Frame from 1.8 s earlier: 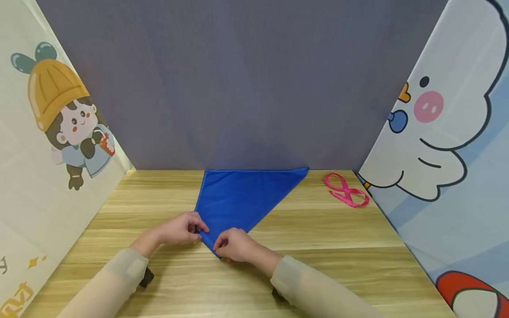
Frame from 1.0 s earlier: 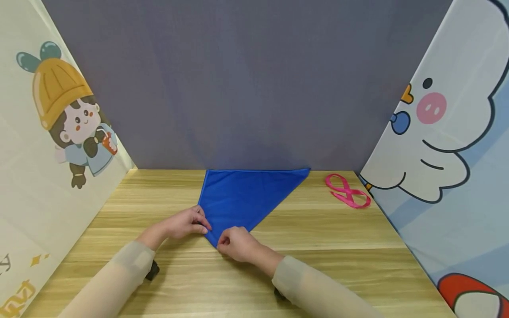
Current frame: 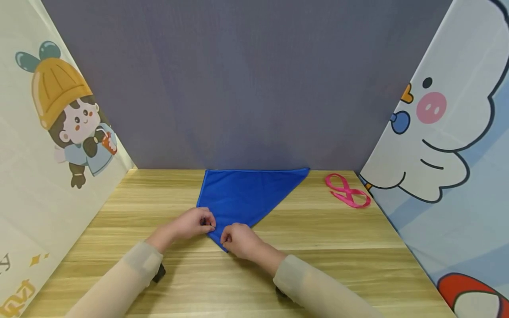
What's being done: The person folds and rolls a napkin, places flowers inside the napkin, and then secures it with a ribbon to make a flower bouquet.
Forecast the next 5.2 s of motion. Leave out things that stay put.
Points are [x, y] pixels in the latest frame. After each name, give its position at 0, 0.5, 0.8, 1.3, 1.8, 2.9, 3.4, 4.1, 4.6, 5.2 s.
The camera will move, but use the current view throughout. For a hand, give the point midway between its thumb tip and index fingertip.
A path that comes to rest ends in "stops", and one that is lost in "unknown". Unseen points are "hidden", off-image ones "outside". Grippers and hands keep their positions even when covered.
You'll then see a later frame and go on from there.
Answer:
left hand: [215, 231] [211, 234] [212, 233] [214, 227] [213, 225] [212, 229] [215, 224] stops

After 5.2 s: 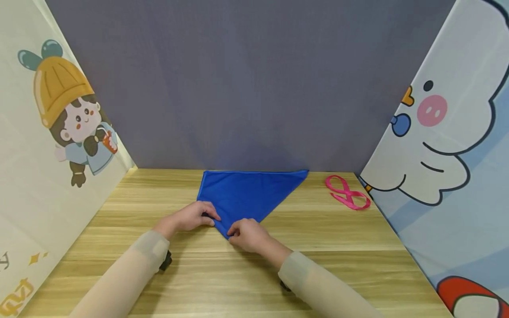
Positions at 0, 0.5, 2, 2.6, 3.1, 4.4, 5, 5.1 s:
blue cloth napkin: [242, 199] [240, 201] [240, 200] [240, 200] [240, 201] [240, 200] [239, 209] [239, 211]
left hand: [218, 224] [219, 224] [219, 226] [220, 224] [221, 223] [221, 224] [223, 242] [225, 246]
right hand: [230, 240] [233, 240] [230, 246] [234, 243] [238, 243] [234, 241] [243, 255] [244, 259]

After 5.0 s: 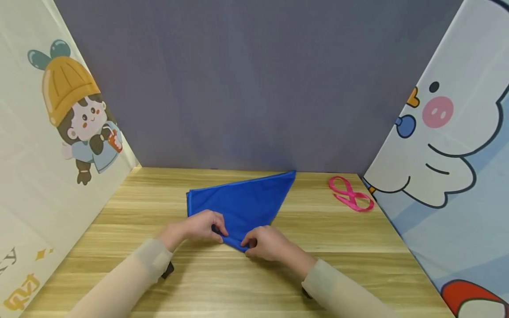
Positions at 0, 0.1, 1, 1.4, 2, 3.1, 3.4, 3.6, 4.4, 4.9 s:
blue cloth napkin: [242, 208] [242, 210] [246, 217] stops
left hand: [226, 242] [227, 245] [234, 249] [234, 246] [232, 250] [236, 245] [238, 241] [237, 243] [237, 249] [238, 248]
right hand: [245, 254] [247, 258] [256, 263] [254, 260] [253, 262] [259, 256] [258, 252] [258, 254] [257, 261] [261, 257]

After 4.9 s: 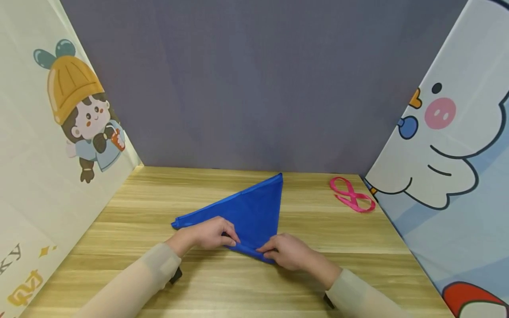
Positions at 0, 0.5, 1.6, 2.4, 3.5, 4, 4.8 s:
right hand: [262, 257] [264, 255] [266, 256] [265, 255] [268, 256] [269, 248] [265, 255]

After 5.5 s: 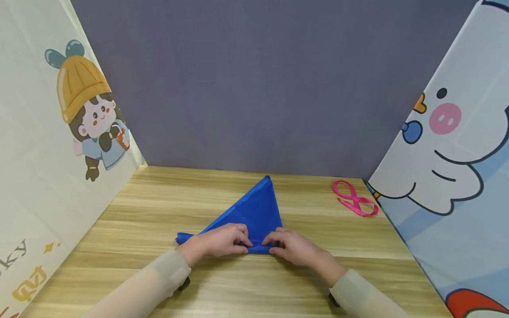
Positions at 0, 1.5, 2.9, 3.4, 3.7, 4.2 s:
left hand: [252, 252] [242, 242] [244, 241] [246, 247] [249, 247] [249, 243]

